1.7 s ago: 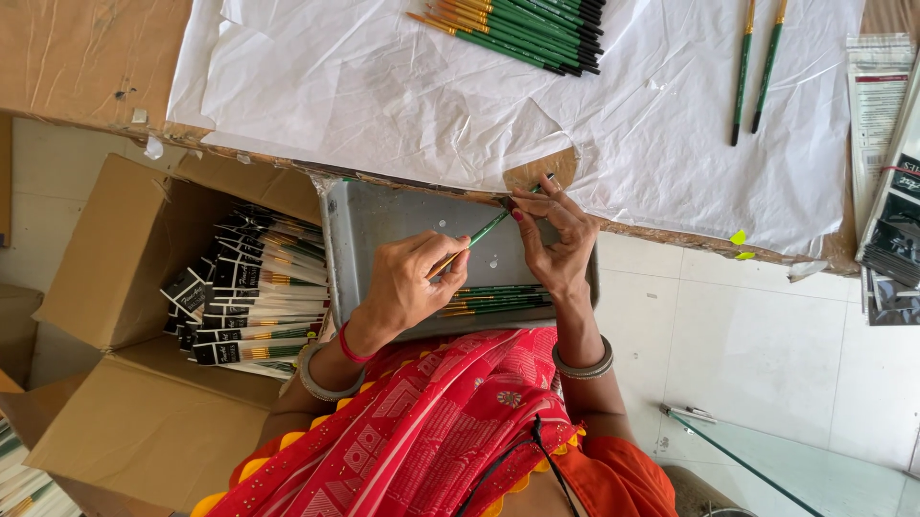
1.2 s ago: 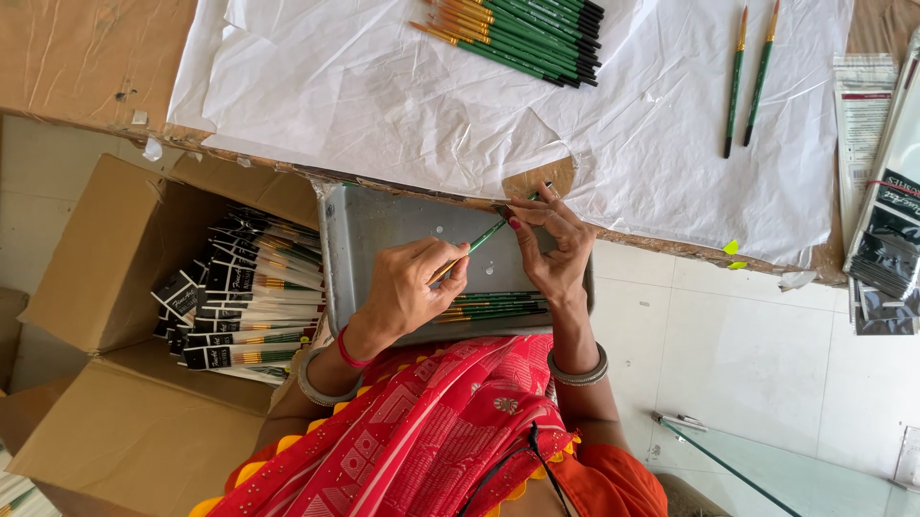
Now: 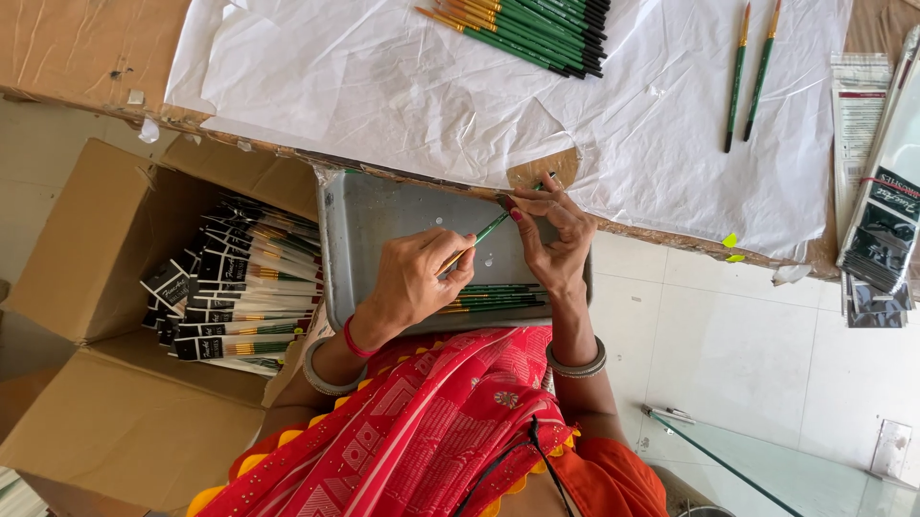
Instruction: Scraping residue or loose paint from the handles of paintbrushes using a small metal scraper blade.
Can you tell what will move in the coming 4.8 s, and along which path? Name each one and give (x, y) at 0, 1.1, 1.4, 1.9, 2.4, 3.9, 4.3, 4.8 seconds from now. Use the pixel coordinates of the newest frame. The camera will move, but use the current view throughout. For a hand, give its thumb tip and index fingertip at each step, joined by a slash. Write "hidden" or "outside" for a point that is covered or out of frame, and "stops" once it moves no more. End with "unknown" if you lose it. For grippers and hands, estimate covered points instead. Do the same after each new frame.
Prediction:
small metal scraper blade: (507, 204) (557, 176) (599, 160) (663, 136) (528, 194) (500, 190) (527, 177) (507, 195)
green paintbrush: (492, 227) (499, 205) (505, 229) (511, 232) (495, 198) (486, 215) stops
left hand: (472, 249)/(467, 243) (458, 228)/(456, 222) (456, 248)/(456, 239) (460, 244)/(463, 236) (456, 230)/(465, 210) (464, 242)/(469, 225) (458, 239)/(463, 221) (455, 239)/(461, 220)
right hand: (515, 208)/(517, 201) (563, 182)/(565, 182) (586, 117)/(580, 118) (668, 142)/(668, 135) (540, 197)/(538, 185) (510, 188)/(509, 178) (536, 184)/(538, 172) (518, 201)/(517, 190)

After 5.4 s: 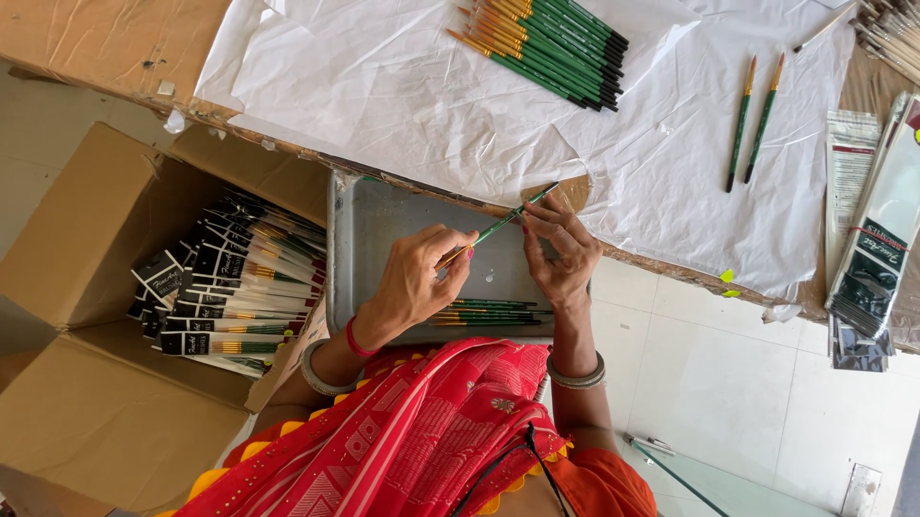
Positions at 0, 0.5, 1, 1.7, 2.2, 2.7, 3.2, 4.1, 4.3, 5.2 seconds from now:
small metal scraper blade: (517, 218) (517, 219) (576, 197) (659, 168) (666, 167) (664, 172) (665, 173) (665, 169) (664, 170) (653, 163)
green paintbrush: (494, 227) (495, 226) (518, 278) (482, 281) stops
green paintbrush: hidden (521, 67) (521, 67) (522, 62) (532, 129) (471, 167) (465, 161) (461, 159) (459, 153) (442, 140)
left hand: (467, 254)/(475, 235) (468, 252)/(473, 235) (502, 298)/(494, 297) (473, 52)/(478, 42) (475, 105)/(476, 100) (427, 184)/(428, 169) (419, 179)/(420, 166) (412, 177)/(411, 165) (410, 174)/(410, 163) (392, 167)/(390, 155)
right hand: (526, 224)/(527, 216) (527, 227)/(526, 221) (598, 183)/(593, 175) (665, 174)/(668, 165) (671, 173)/(673, 166) (672, 175)/(672, 170) (671, 177)/(672, 171) (672, 175)/(673, 169) (671, 177)/(672, 169) (659, 169)/(661, 161)

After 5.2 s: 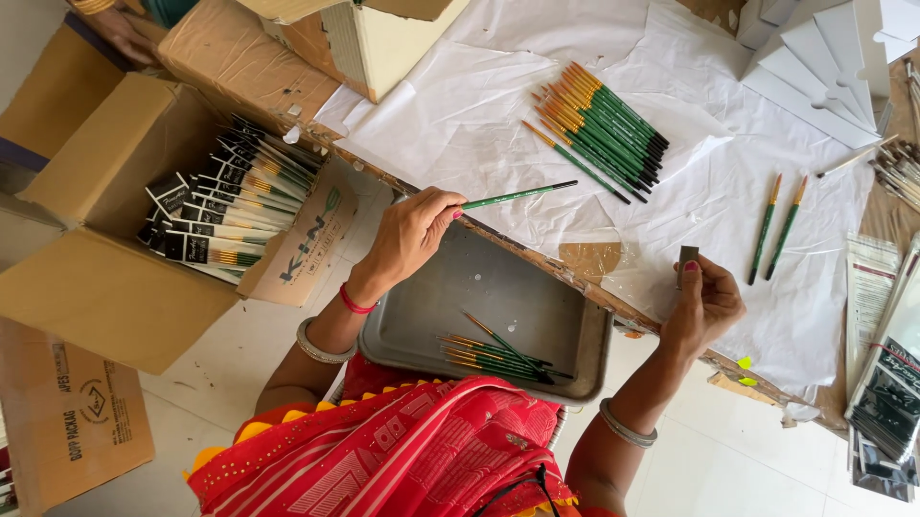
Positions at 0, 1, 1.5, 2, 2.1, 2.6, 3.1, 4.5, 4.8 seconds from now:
small metal scraper blade: (689, 257) (693, 244) (687, 272) (700, 232) (694, 230) (681, 236) (690, 237) (553, 250) (533, 264)
green paintbrush: (576, 162) (576, 162) (576, 162) (576, 162) (576, 162) (574, 169) (558, 215) (534, 270) (534, 272)
right hand: (694, 263)/(697, 257) (700, 252)/(705, 244) (691, 273)/(689, 272) (707, 239)/(709, 235) (704, 236)/(705, 230) (687, 243)/(688, 236) (695, 245)/(696, 239) (558, 260)/(563, 248) (547, 271)/(549, 258)

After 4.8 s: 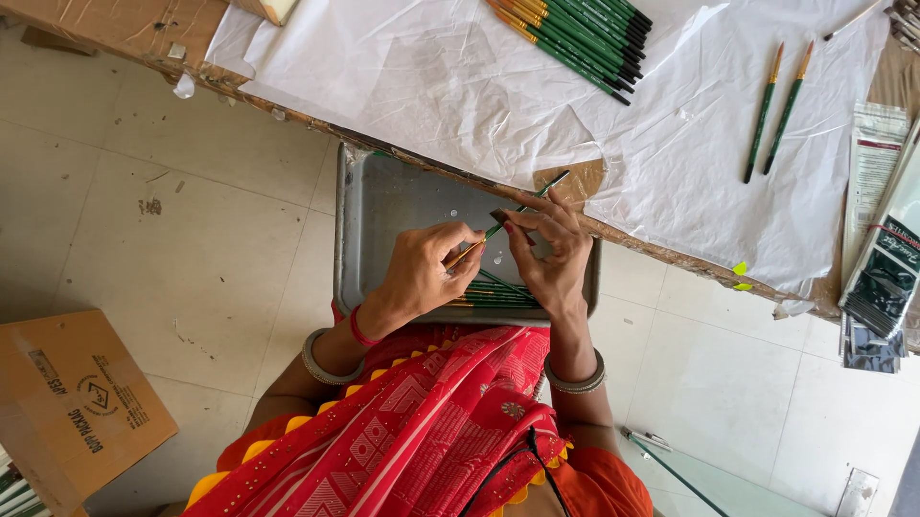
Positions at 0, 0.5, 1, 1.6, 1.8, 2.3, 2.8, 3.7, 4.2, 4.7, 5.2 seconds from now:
small metal scraper blade: (500, 217) (534, 188) (522, 201) (565, 172) (576, 167) (698, 145) (684, 160) (657, 195) (555, 189) (518, 193) (510, 196)
green paintbrush: (503, 223) (504, 220) (502, 224) (506, 220) (502, 206) (523, 275) (516, 268) stops
green paintbrush: (563, 59) (563, 59) (563, 59) (563, 59) (563, 59) (563, 59) (571, 54) (516, 197) (511, 196) (502, 205) (499, 209)
left hand: (482, 248)/(476, 241) (479, 248)/(474, 241) (478, 249)/(474, 241) (475, 250)/(473, 241) (475, 246)/(471, 244) (492, 281)/(503, 257) (519, 37)/(521, 35) (464, 229)/(467, 213) (453, 227)/(456, 226) (448, 236)/(456, 240) (449, 238)/(460, 246)
right hand: (516, 222)/(516, 208) (544, 199)/(548, 182) (539, 204)/(540, 187) (569, 185)/(572, 172) (573, 184)/(578, 169) (700, 156)/(705, 144) (690, 169)/(692, 160) (658, 205)/(662, 201) (562, 199)/(566, 185) (529, 200)/(530, 188) (519, 204)/(521, 194)

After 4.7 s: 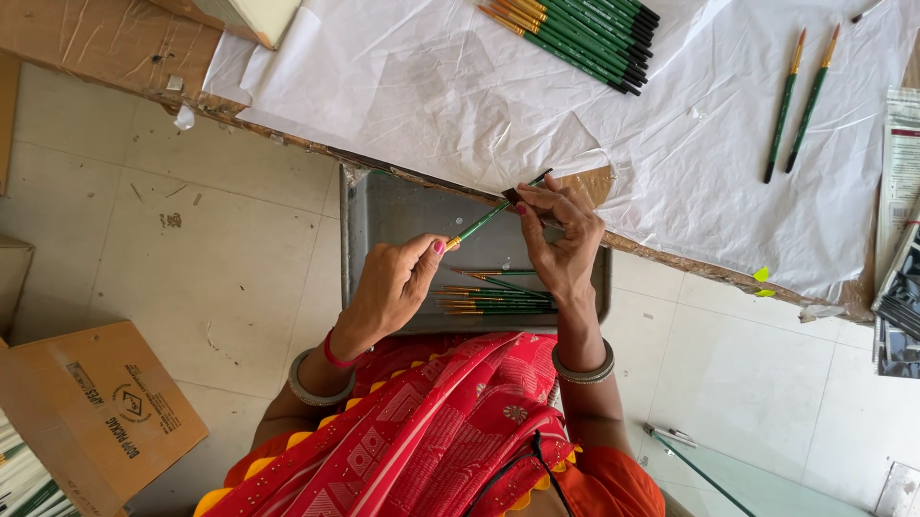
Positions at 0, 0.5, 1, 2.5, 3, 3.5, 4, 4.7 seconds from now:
small metal scraper blade: (512, 197) (504, 200) (506, 196) (680, 162) (643, 182) (498, 207) (508, 205) (499, 200)
green paintbrush: (489, 215) (486, 220) (484, 220) outside hidden hidden hidden hidden
green paintbrush: hidden hidden (556, 51) (578, 124) (501, 198) (502, 215) stops
left hand: (442, 245)/(452, 246) (442, 247)/(455, 253) (442, 247)/(456, 253) (496, 129)/(496, 120) (464, 231)/(466, 215) (477, 242)/(477, 229) (479, 244)/(476, 234) (478, 246)/(474, 237)
right hand: (523, 204)/(523, 192) (514, 208)/(515, 198) (515, 207)/(516, 196) (681, 171)/(683, 162) (644, 193)/(645, 188) (509, 211)/(509, 203) stops

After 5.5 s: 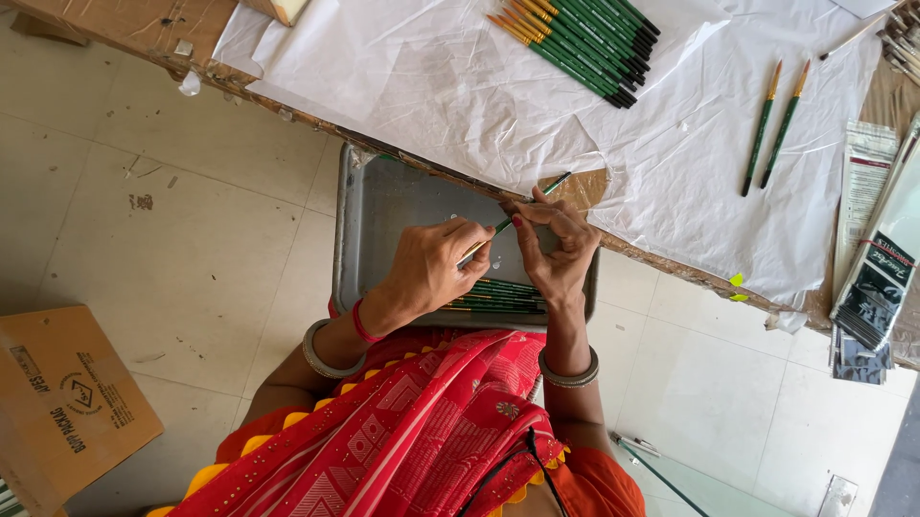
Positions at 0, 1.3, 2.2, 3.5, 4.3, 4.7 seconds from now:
small metal scraper blade: (509, 208) (672, 165) (679, 168) (682, 169) (531, 232) (531, 233)
green paintbrush: (510, 220) (526, 219) (542, 208) (550, 255) stops
green paintbrush: hidden (558, 58) (558, 58) (582, 125) (533, 228) (531, 228)
left hand: (485, 248)/(483, 238) (477, 230)/(470, 219) (464, 218)/(464, 220) (527, 127)/(519, 125) (501, 254)/(501, 239) (502, 253)/(501, 241)
right hand: (517, 216)/(517, 208) (676, 172)/(676, 168) (682, 175)/(685, 168) (687, 178)/(689, 170) (541, 240)/(543, 237) (540, 239)/(542, 238)

